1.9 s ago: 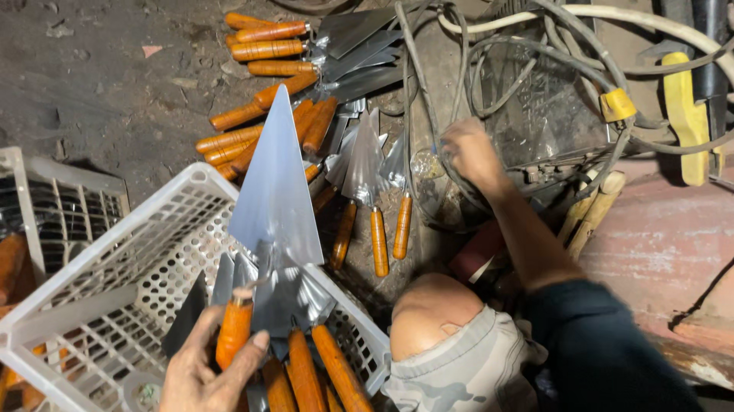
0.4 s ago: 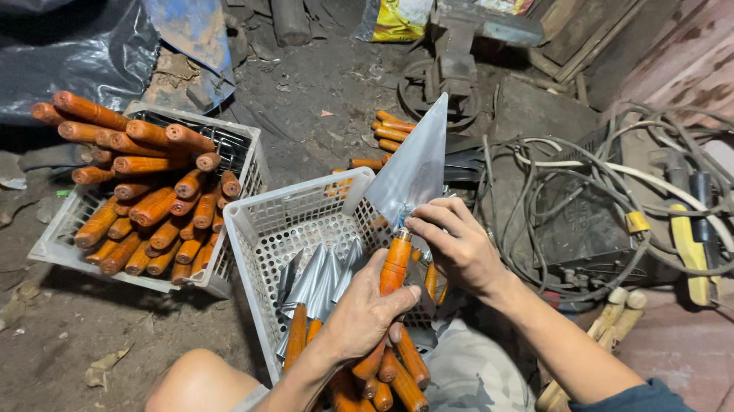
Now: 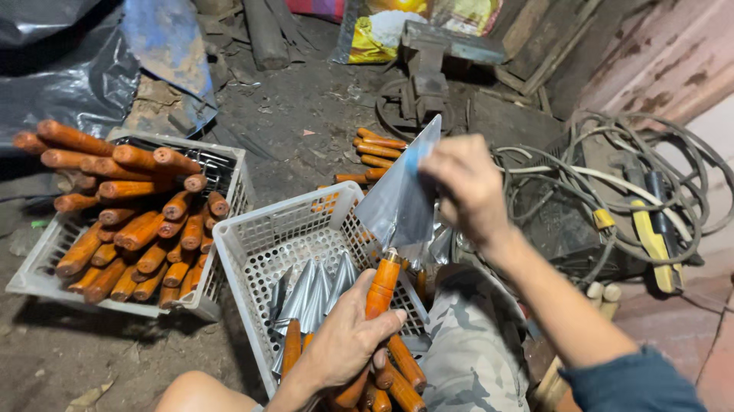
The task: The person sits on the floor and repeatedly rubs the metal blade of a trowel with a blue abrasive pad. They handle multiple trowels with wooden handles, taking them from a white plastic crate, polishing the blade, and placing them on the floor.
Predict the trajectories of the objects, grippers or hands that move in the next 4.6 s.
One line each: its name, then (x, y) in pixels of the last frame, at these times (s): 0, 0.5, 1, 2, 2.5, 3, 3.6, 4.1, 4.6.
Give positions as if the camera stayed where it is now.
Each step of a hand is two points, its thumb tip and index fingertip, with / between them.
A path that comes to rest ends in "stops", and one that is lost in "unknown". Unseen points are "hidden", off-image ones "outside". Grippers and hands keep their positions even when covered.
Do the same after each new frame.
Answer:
blue abrasive pad: (414, 162) (382, 233) (363, 234) (381, 242) (368, 234) (378, 224) (362, 231) (388, 178) (386, 183)
wooden-handled steel trowel: (396, 229) (395, 234) (396, 247) (368, 218) (358, 217) (353, 217) (367, 222) (363, 233) (374, 231)
left hand: (400, 316)/(392, 279) (397, 319)/(382, 277) (396, 324)/(379, 277) (377, 291)/(372, 280) (370, 282)/(367, 276) (361, 264)/(364, 274) (379, 285)/(372, 294) (365, 287)/(351, 259) (364, 289)/(345, 260)
right hand: (437, 187)/(426, 162) (419, 236)/(394, 227) (392, 244)/(373, 224) (404, 261)/(388, 236) (384, 259)/(376, 233) (400, 245)/(388, 225) (392, 240)/(383, 225) (408, 194)/(407, 176) (400, 193)/(398, 176)

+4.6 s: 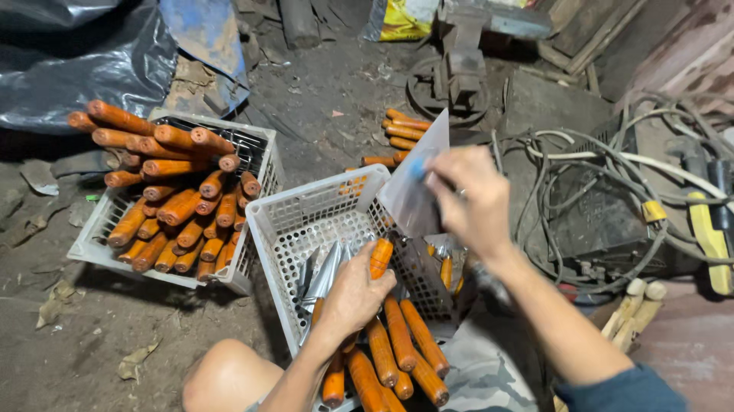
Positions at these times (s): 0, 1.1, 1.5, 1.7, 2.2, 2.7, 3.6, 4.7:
blue abrasive pad: (417, 168) (431, 180) (425, 184) (414, 214) (492, 195) (495, 201) (556, 197) (568, 194)
wooden-handled steel trowel: (401, 217) (390, 213) (382, 217) (353, 201) (321, 270) (317, 280) (323, 287) (323, 287)
wooden-handled trowel with dark blade: hidden hidden hidden hidden hidden hidden (288, 280) (302, 301)
left hand: (389, 275)/(371, 245) (391, 265)/(369, 235) (389, 270)/(383, 258) (361, 251)/(347, 227) (319, 297)/(305, 271) (336, 308)/(321, 286) (301, 293)/(287, 271) (333, 313)/(311, 313)
right hand: (431, 179)/(430, 161) (463, 202)/(447, 178) (445, 200)/(435, 177) (439, 229)/(430, 213) (503, 199)/(507, 191) (504, 208)/(508, 197) (561, 202)/(570, 191) (578, 196)/(580, 188)

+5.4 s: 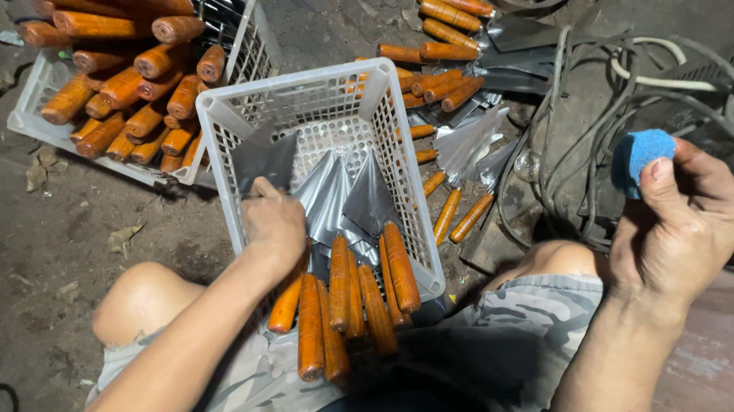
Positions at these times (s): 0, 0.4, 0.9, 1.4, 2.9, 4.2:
blue abrasive pad: (642, 157) (649, 157) (725, 218) (657, 284) hidden (370, 171)
wooden-handled steel trowel: (460, 177) (460, 177) (460, 177) (441, 197) (440, 96) (383, 144)
left hand: (279, 225)/(272, 215) (290, 255)/(290, 245) (472, 203)/(462, 196) (452, 201)/(440, 196) (432, 167)/(426, 152) (366, 259)/(378, 234)
right hand: (658, 164)/(678, 150) (660, 165)/(684, 150) outside (672, 286)/(679, 274) (532, 175)/(523, 166) (398, 210)/(368, 180)

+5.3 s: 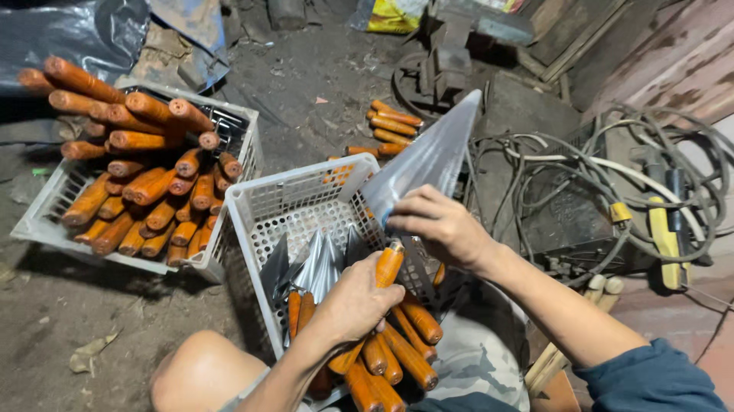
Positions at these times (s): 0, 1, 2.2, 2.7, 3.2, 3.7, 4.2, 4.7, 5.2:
blue abrasive pad: (389, 220) (378, 191) (378, 212) (414, 209) (365, 207) (375, 213) (391, 198) (409, 180) (385, 210)
wooden-handled steel trowel: (407, 206) (412, 216) (381, 192) (322, 177) (377, 194) (382, 199) (383, 200) (384, 202) (393, 206)
left hand: (403, 289)/(403, 273) (401, 297)/(396, 287) (388, 264)/(385, 255) (341, 221)/(322, 208) (389, 260)/(378, 268) (391, 260)/(384, 268) (395, 270)/(390, 265) (390, 271)/(388, 255) (388, 279)/(381, 256)
right hand: (420, 234)/(396, 222) (406, 202)/(388, 183) (400, 239)/(390, 206) (429, 231)/(425, 205) (384, 233)/(375, 211) (400, 225)/(392, 212) (433, 236)/(418, 210) (431, 200)/(417, 174) (409, 213)/(399, 192)

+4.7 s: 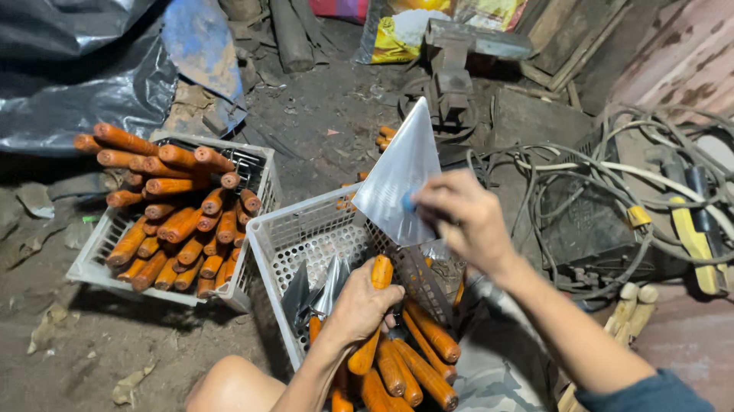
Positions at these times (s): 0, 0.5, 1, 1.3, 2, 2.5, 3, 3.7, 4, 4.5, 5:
blue abrasive pad: (409, 201) (387, 230) (374, 213) (449, 109) (458, 140) (430, 205) (400, 220) (396, 215) (423, 180) (437, 204) (488, 198)
wooden-handled steel trowel: (392, 223) (402, 227) (402, 222) (408, 238) (404, 243) (382, 225) (387, 210) (400, 220) (388, 231) (322, 296) (351, 297)
left hand: (403, 289)/(401, 274) (401, 297)/(395, 276) (392, 297)/(387, 285) (399, 300)/(374, 265) (405, 305)/(403, 290) (400, 281)/(396, 266) (399, 272)/(372, 239) (404, 298)/(389, 265) (389, 294)/(367, 256) (324, 325)/(309, 294) (365, 329)/(344, 324)
right hand: (433, 218)/(416, 195) (411, 231)/(397, 213) (399, 226)/(392, 209) (457, 114)/(460, 99) (472, 144)/(469, 129) (447, 205)/(443, 191) (429, 241)/(407, 220) (425, 241)/(407, 213) (446, 196)/(435, 184) (444, 208)/(447, 197) (493, 203)/(498, 195)

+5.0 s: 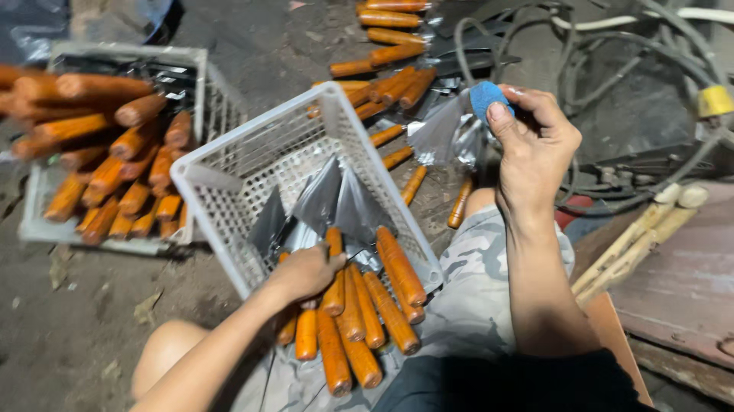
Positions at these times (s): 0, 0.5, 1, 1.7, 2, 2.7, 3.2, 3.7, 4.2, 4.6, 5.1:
blue abrasive pad: (487, 101) (648, 132) (628, 237) (565, 161) (492, 142) (517, 141) (578, 145) (377, 123) (311, 217) (300, 107) (279, 144)
wooden-handled steel trowel: (429, 156) (429, 156) (413, 179) (439, 160) (411, 144) (392, 129) (222, 137) (287, 161) (311, 199) (303, 203) (298, 200)
left hand: (343, 258)/(324, 250) (421, 183)/(411, 179) (412, 194)/(403, 189) (441, 188)/(440, 182) (417, 194)/(387, 180) (395, 189)/(371, 149) (233, 207)/(209, 182) (321, 261)/(314, 251) (328, 312)/(337, 281) (315, 321)/(331, 284) (314, 319)/(330, 268)
right hand: (493, 109)/(503, 95) (657, 135)/(674, 120) (639, 244)/(645, 234) (566, 165)/(573, 154) (499, 141)/(496, 132) (520, 142)/(520, 135) (583, 143)/(593, 134) (434, 159)/(404, 129) (347, 219)/(305, 206) (345, 133)/(308, 116) (311, 171)/(289, 157)

